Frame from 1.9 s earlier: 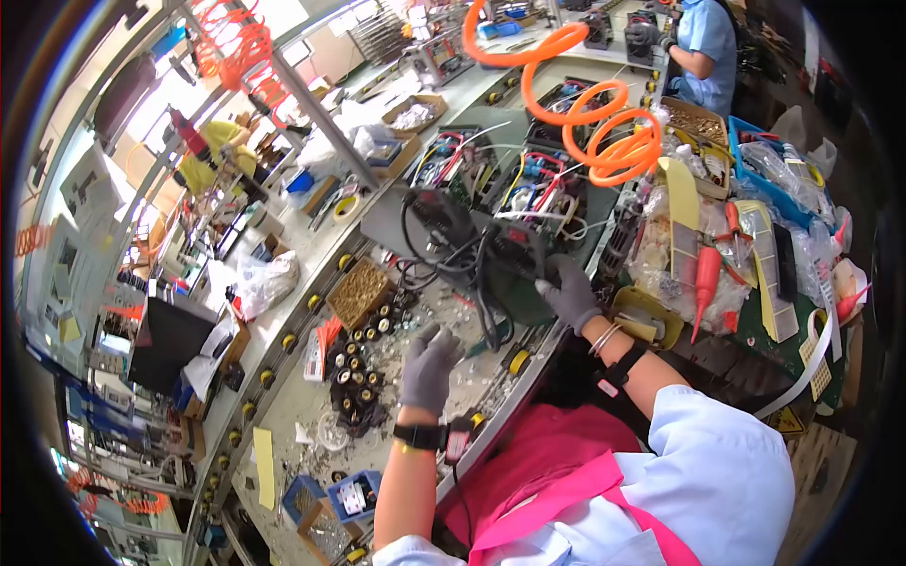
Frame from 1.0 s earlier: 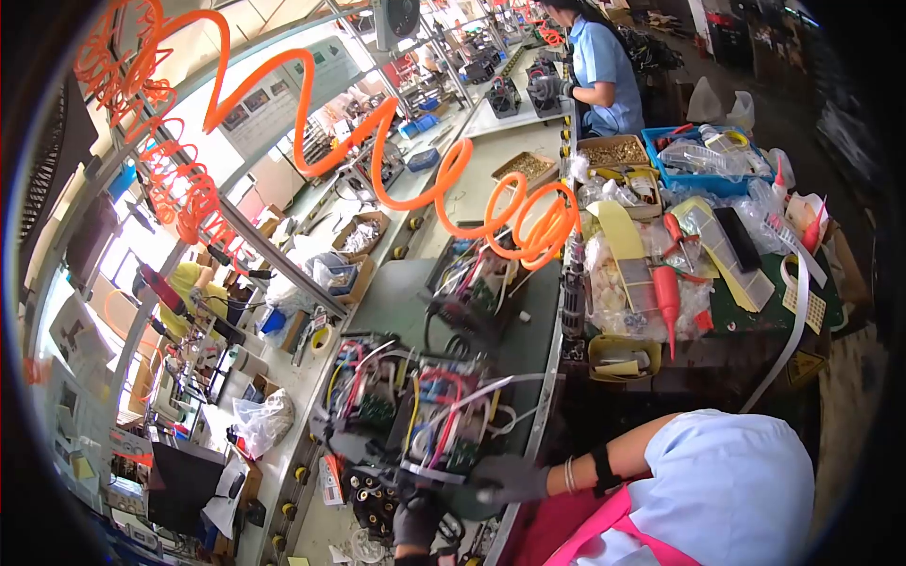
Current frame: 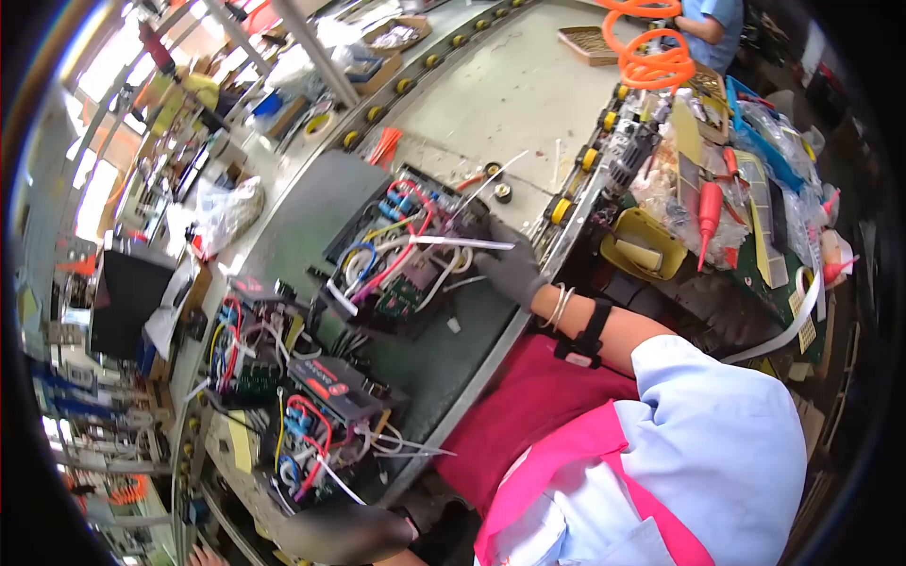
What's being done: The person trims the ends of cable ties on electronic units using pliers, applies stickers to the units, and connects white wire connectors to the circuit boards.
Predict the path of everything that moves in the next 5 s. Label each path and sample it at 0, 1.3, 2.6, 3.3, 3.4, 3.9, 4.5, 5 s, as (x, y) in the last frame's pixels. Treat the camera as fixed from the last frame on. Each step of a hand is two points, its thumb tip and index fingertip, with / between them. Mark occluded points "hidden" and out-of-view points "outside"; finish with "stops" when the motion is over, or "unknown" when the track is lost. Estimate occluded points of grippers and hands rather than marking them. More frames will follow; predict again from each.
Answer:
green-and-orange handled cutting pliers: hidden (737, 195) (704, 208) (491, 377) (512, 336) (562, 238) (561, 222) (539, 228)
left hand: (291, 494)/(270, 480) (378, 372)/(354, 343) (497, 433)/(453, 404) (533, 392)/(524, 367) (539, 387)/(531, 368) (487, 343)/(463, 314) (504, 256)/(476, 214) (463, 239)/(408, 200)
right hand: (478, 254)/(483, 224) (746, 209)/(743, 204) (696, 221)/(692, 206) (534, 395)/(526, 366) (543, 360)/(536, 307) (565, 271)/(576, 218) (567, 248)/(577, 202) (554, 251)/(558, 200)

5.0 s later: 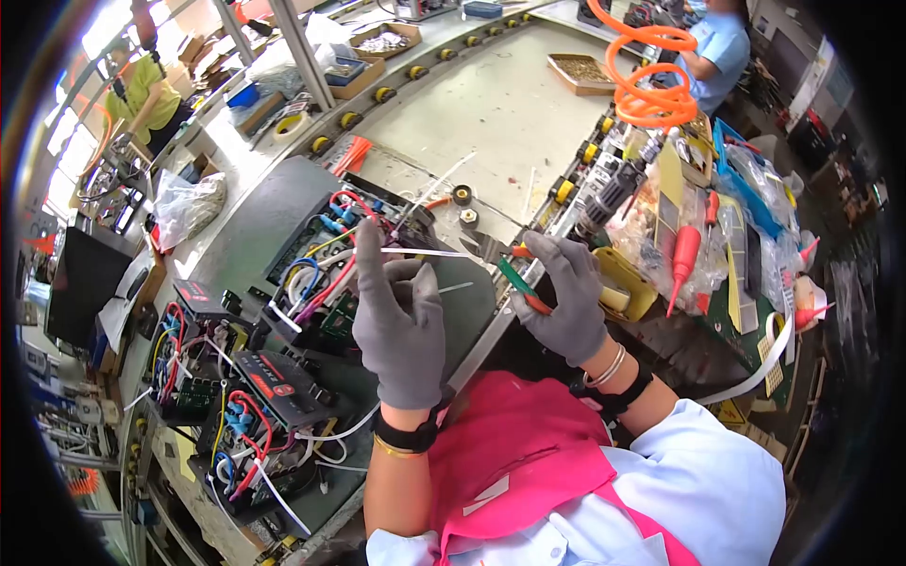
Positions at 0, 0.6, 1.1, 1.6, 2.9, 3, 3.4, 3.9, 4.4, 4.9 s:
green-and-orange handled cutting pliers: (507, 266) (443, 278) (431, 279) (449, 269) (444, 256) (442, 258) (457, 263) (523, 282) (538, 290) (525, 291)
white cable tie ends: (425, 252) (400, 257) (397, 260) (286, 272) (394, 165) (392, 164) (372, 172) (399, 357) (407, 323) (440, 358)
left hand: (421, 273)/(363, 224) (416, 264)/(407, 239) (410, 267)/(405, 248) (308, 283)/(311, 268) (392, 194)/(396, 192) (390, 194)/(392, 198) (379, 196)/(379, 195) (408, 333)/(420, 325) (412, 321)/(411, 310) (446, 360)/(436, 341)
right hand: (520, 292)/(530, 238) (452, 292)/(439, 233) (432, 289)/(420, 229) (457, 296)/(448, 247) (464, 283)/(451, 233) (462, 282)/(451, 237) (478, 292)/(468, 244) (528, 314)/(528, 269) (540, 318)/(544, 276) (531, 317)/(530, 274)

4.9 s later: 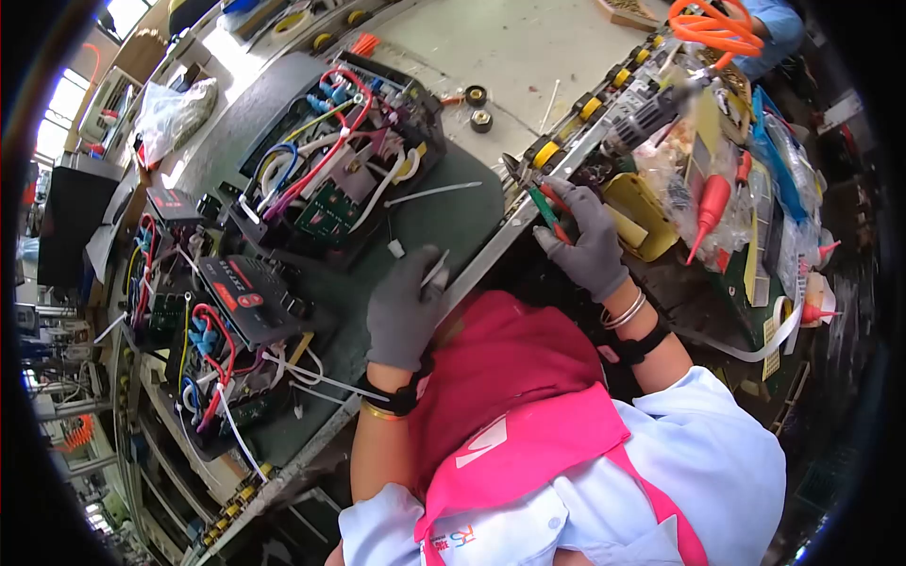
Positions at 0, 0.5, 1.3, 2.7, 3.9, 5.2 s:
green-and-orange handled cutting pliers: (541, 202) (484, 205) (431, 214) (288, 191) (249, 377) (167, 369)
white cable tie ends: (435, 269) (431, 209) (424, 238) (277, 243) (278, 469) (240, 524)
left hand: (441, 272)/(431, 249) (406, 229)/(420, 191) (395, 256)/(408, 211) (270, 250)/(257, 201) (257, 430)/(233, 421) (221, 504)/(246, 488)
right hand: (544, 233)/(548, 184) (510, 233)/(500, 179) (458, 231)/(434, 184) (327, 191)/(288, 165) (275, 362)/(222, 361) (209, 368)/(139, 360)

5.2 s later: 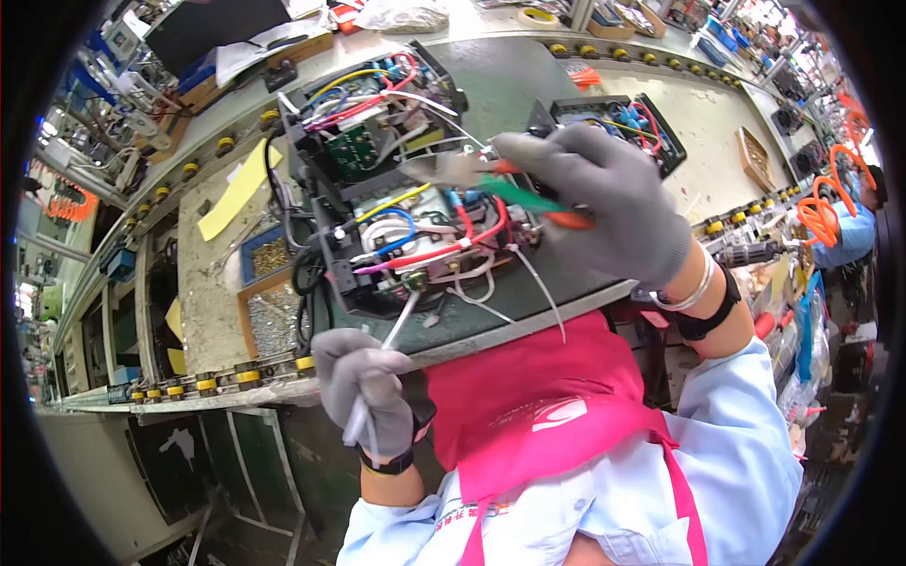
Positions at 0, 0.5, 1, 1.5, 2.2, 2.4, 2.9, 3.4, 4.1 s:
green-and-orange handled cutting pliers: (498, 184) (580, 252) (558, 258) (525, 286) (498, 301) (500, 301) (505, 301) (728, 77) (438, 61)
white cable tie ends: (362, 408) (556, 341) (525, 347) (496, 373) (493, 356) (500, 350) (398, 334) hidden (367, 52)
left hand: (376, 369)/(393, 366) (537, 304)/(551, 279) (531, 312)/(535, 285) (502, 343)/(493, 329) (492, 323)/(490, 297) (497, 323)/(501, 300) (410, 326)/(411, 316) (54, 315)/(42, 296) (368, 57)/(371, 50)
right hand: (541, 218)/(504, 150) (609, 246)/(594, 237) (595, 256)/(572, 237) (551, 290)/(529, 273) (523, 308)/(498, 280) (521, 321)/(498, 281) (538, 320)/(512, 281) (769, 104)/(735, 44) (473, 58)/(416, 39)

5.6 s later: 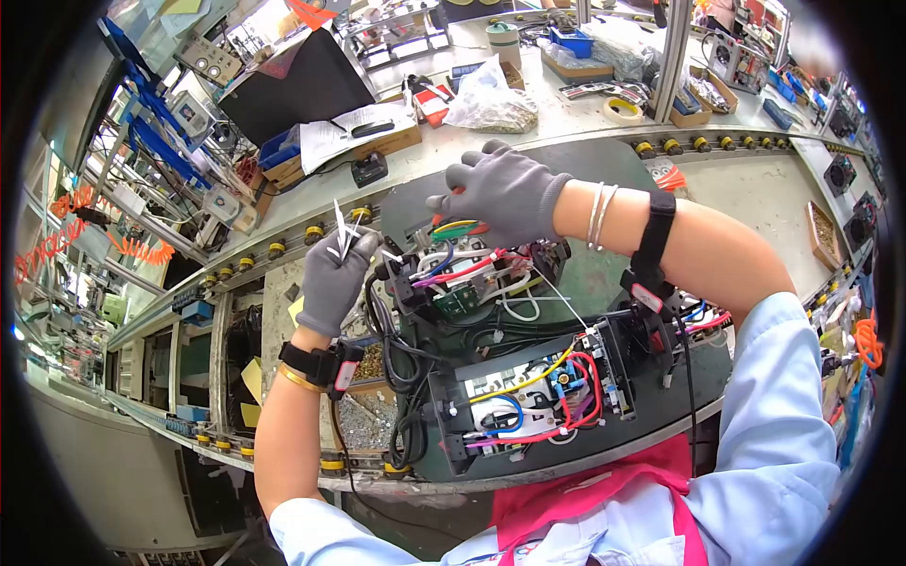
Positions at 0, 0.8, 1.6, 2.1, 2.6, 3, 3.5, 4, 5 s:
green-and-orange handled cutting pliers: (453, 228) (519, 201) (548, 250) (562, 252) (574, 255) hidden hidden hidden (577, 266)
white cable tie ends: (345, 233) (420, 257) (550, 323) (545, 315) (534, 313) (535, 329) (492, 345) (492, 345) (359, 294)
left hand: (372, 238)/(376, 240) (435, 260)/(441, 259) (517, 312)/(535, 297) (514, 302)/(522, 292) (496, 317)/(514, 289) (504, 321)/(507, 319) (461, 335)/(473, 333) (461, 333)/(469, 332) (409, 298)/(413, 307)
right hand: (480, 227)/(438, 205) (544, 188)/(492, 176) (583, 239)/(564, 232) (561, 246)/(561, 225) (601, 242)/(577, 235) (586, 254)/(570, 242) (525, 290)/(519, 273) (529, 292)/(523, 278) (624, 282)/(601, 250)

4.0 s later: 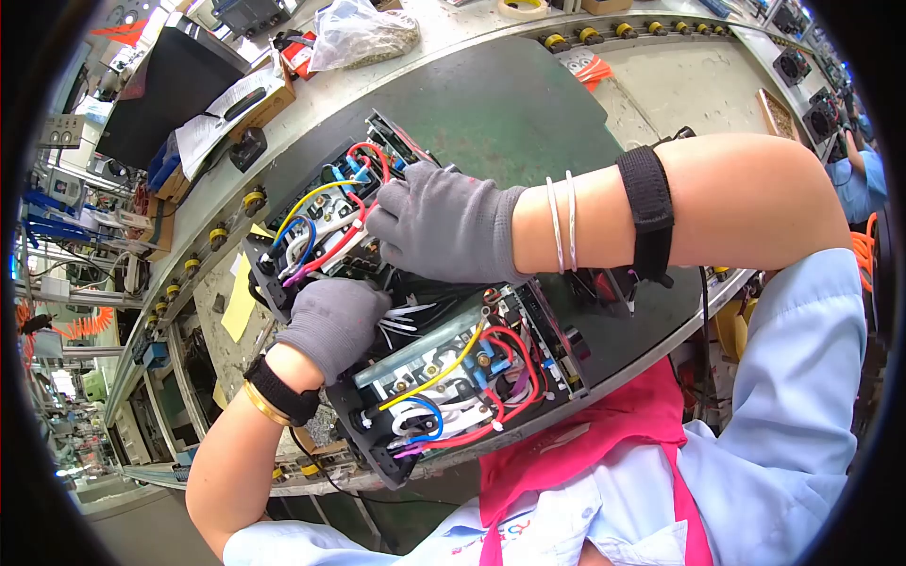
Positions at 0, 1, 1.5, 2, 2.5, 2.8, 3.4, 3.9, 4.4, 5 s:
green-and-orange handled cutting pliers: hidden (447, 234) (617, 451) (534, 475) (579, 439) (625, 413) (744, 243) (716, 218) (719, 231) (740, 247)
white cable tie ends: (402, 320) (197, 352) (356, 547) hidden hidden hidden hidden hidden hidden hidden
left hand: (361, 318)/(372, 312) (245, 337)/(261, 339) (357, 536)/(361, 535) (327, 469)/(327, 453) (414, 493)/(419, 490) (528, 484)/(524, 476) (687, 437)/(693, 427) (734, 363)/(741, 337) (733, 348)/(740, 339) (724, 381)/(730, 370)
right hand: (419, 254)/(408, 237) (528, 234)/(480, 194) (633, 480)/(616, 417) (556, 483)/(537, 459) (589, 459)/(582, 425) (623, 437)/(619, 398) (728, 263)/(732, 240) (704, 240)/(720, 216) (704, 241)/(718, 213) (732, 271)/(726, 266)

